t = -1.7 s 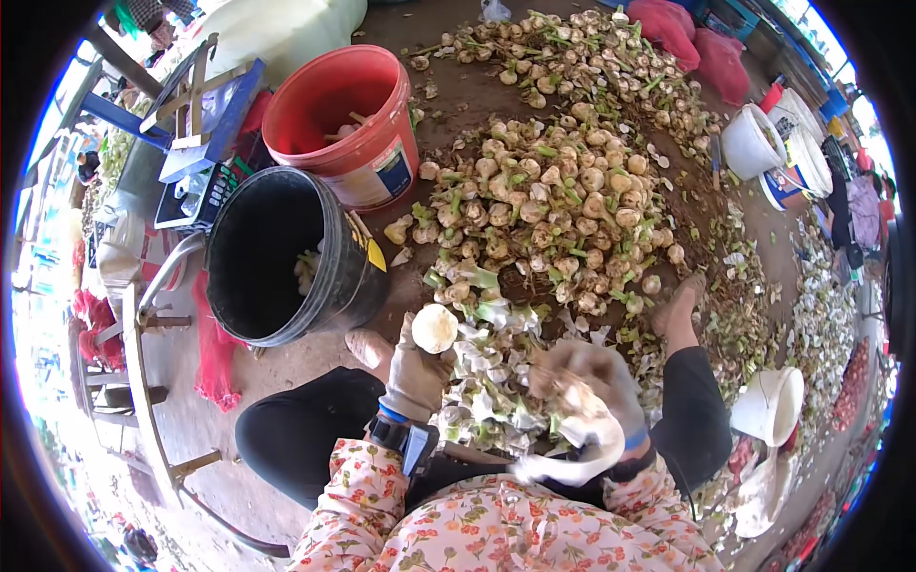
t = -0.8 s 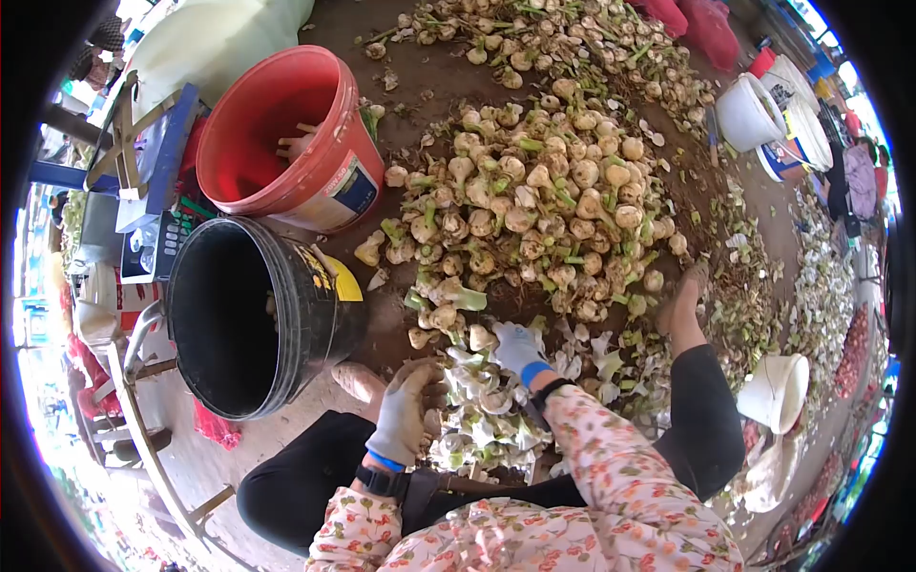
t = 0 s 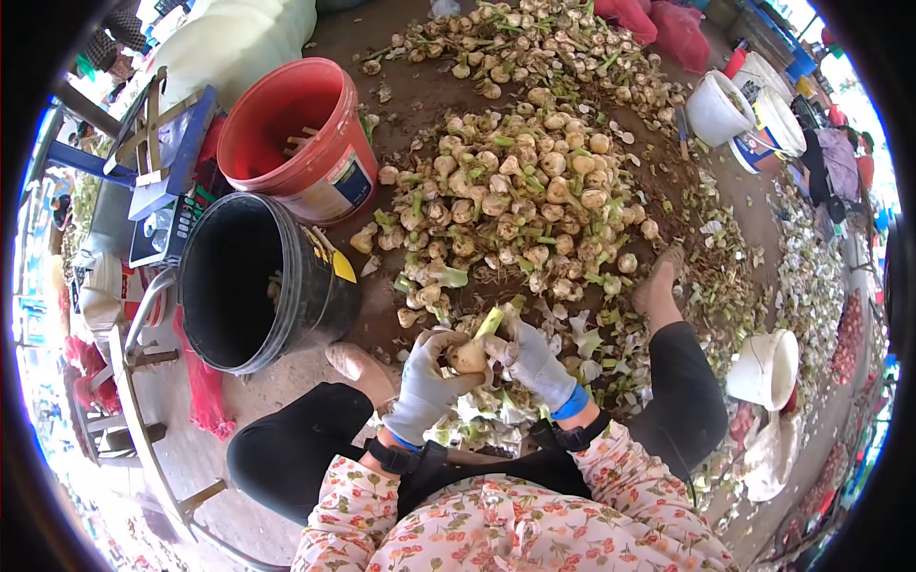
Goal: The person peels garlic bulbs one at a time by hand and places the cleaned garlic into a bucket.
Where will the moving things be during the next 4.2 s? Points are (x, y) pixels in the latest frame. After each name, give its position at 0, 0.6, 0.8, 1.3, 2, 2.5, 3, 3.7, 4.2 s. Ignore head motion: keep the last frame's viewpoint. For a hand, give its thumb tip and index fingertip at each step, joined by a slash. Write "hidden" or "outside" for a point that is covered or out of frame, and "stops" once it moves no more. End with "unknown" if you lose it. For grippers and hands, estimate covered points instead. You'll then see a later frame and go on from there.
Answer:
garlic bulb with green stem: (469, 355) (455, 358) (460, 345) (453, 370) (214, 278) hidden hidden hidden hidden
garlic bulb with green stem: hidden hidden hidden hidden hidden (429, 320) (445, 344) (435, 350) (437, 339)
left hand: (478, 376)/(460, 338) (424, 343)/(472, 343) (439, 345)/(455, 333) (449, 367)/(449, 346) (265, 305)/(292, 288) (421, 337)/(407, 300) (460, 362)/(443, 320) (392, 332)/(452, 336) (443, 349)/(435, 318)
right hand: (484, 337)/(482, 333) (479, 356)/(474, 341) (486, 344)/(480, 331) (488, 361)/(484, 366) (439, 331)/(438, 318) (442, 315)/(429, 300) (451, 331)/(454, 314) (465, 343)/(461, 324) (467, 357)/(460, 345)

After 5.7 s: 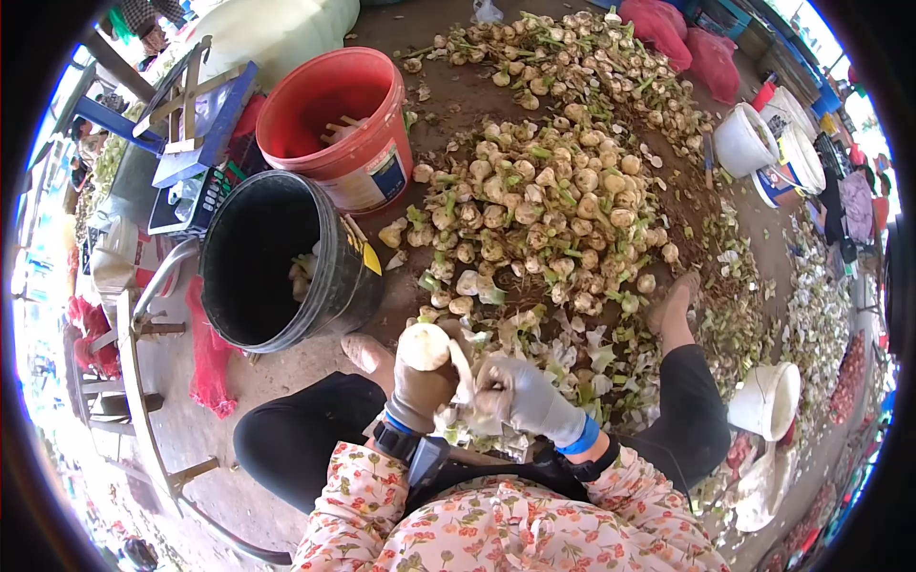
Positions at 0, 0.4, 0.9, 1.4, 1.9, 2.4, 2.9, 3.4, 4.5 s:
garlic bulb with green stem: (424, 347) (443, 331) (438, 321) (353, 81) hidden hidden hidden hidden hidden
garlic bulb with green stem: hidden hidden hidden (493, 241) (469, 298) (481, 326) (470, 343) (464, 329) (345, 292)
left hand: (428, 333)/(456, 333) (414, 319)/(444, 310) (403, 309)/(421, 305) (411, 244)/(428, 248) (475, 317)/(461, 284) (488, 345)/(475, 311) (444, 329)/(478, 330) (460, 340)/(452, 310) (314, 301)/(341, 287)
right hand: (473, 400)/(478, 395) (496, 371)/(501, 331) (516, 350)/(510, 340) (490, 254)/(496, 236) (488, 277)/(480, 272) (496, 319)/(489, 317) (500, 340)/(493, 329) (501, 348)/(492, 349) (518, 392)/(521, 385)

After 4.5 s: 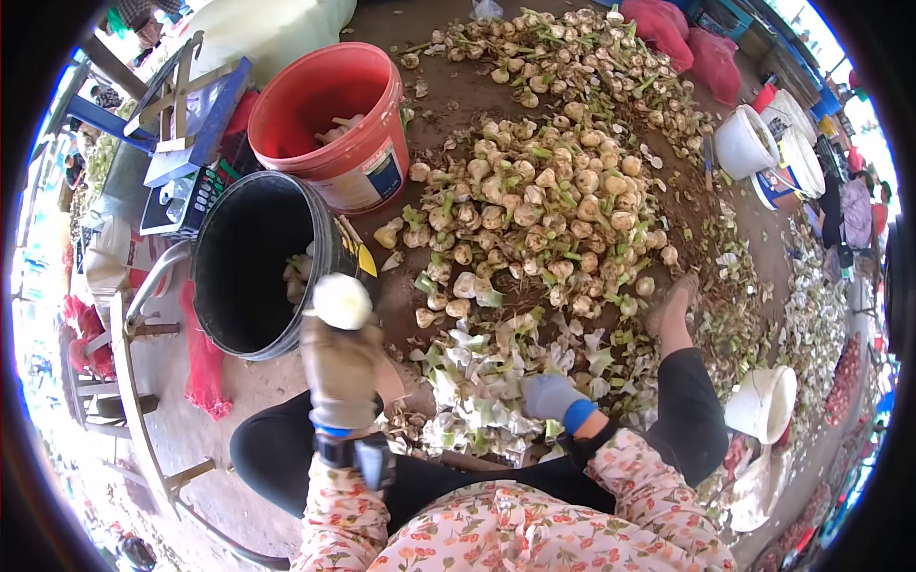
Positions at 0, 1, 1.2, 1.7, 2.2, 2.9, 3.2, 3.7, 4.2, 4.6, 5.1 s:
large garlic bulb with thick stem: (467, 286) (486, 346) (472, 342) (485, 360) (482, 353) (471, 339) (451, 364) (422, 344) (448, 347) (437, 337) (436, 334)
left hand: (309, 312)/(337, 295) (491, 357)/(475, 306) (493, 365)/(471, 313) (508, 391)/(490, 332) (464, 339)/(501, 333) (488, 364)/(464, 315) (441, 352)/(480, 346) (412, 331)/(440, 330) (418, 326)/(448, 322) (414, 315)/(442, 313) (408, 312)/(433, 310)
right hand: (516, 398)/(520, 390) (509, 337)/(489, 332) (524, 344)/(518, 327) (516, 356)/(513, 339) (512, 359)/(507, 338) (518, 361)/(506, 355) (542, 361)/(523, 350) (524, 450)/(491, 421) (460, 406)/(464, 396) (455, 375)/(458, 364) (448, 393)/(448, 394)

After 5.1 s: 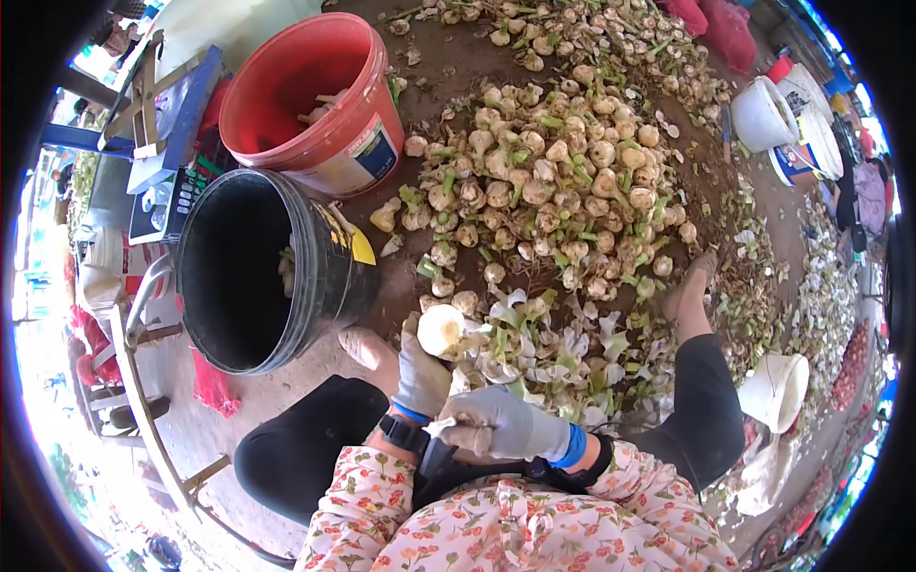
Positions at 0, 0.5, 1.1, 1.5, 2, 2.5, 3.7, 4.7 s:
small garlic bulb with thin stem: hidden hidden (492, 273) (462, 322) (485, 351) (486, 365) (553, 371) hidden
left hand: (408, 315)/(436, 310) (405, 297)/(436, 295) (432, 306)/(449, 309) (479, 341)/(464, 304) (502, 374)/(489, 332) (481, 372)/(491, 348) (537, 408)/(522, 344) (451, 259)/(434, 246)
right hand: (454, 416)/(455, 415) (458, 410)/(445, 398) (490, 278)/(494, 268) (526, 291)/(513, 280) (496, 342)/(491, 328) (509, 364)/(503, 357) (552, 362)/(546, 350) (549, 344)/(540, 339)

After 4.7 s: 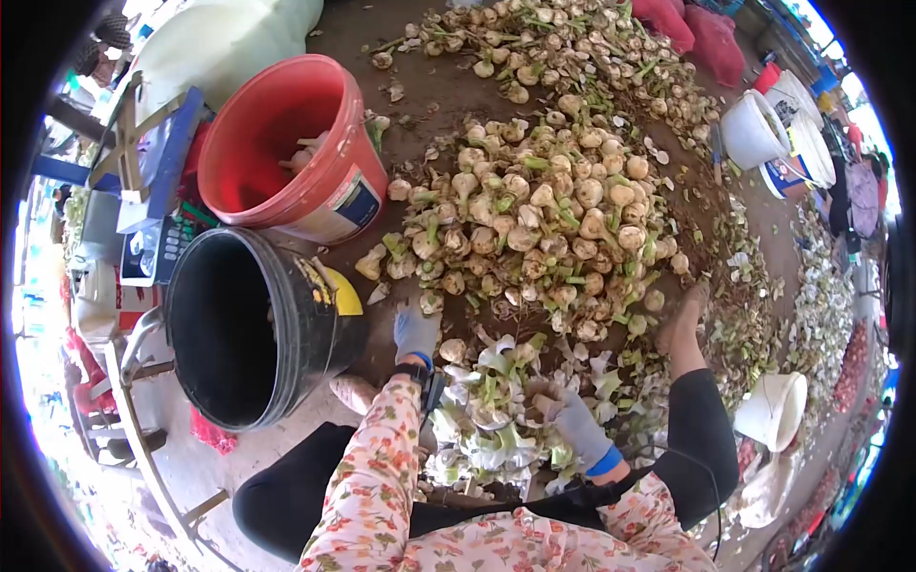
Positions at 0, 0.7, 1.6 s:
garlic bulb with long green stem: (428, 302) (526, 401) (516, 449)
left hand: (437, 310)/(419, 297) (538, 430)/(526, 382) (519, 471)/(513, 421)
right hand: (536, 397)/(527, 391) (558, 382)/(550, 376) (539, 440)/(530, 426)

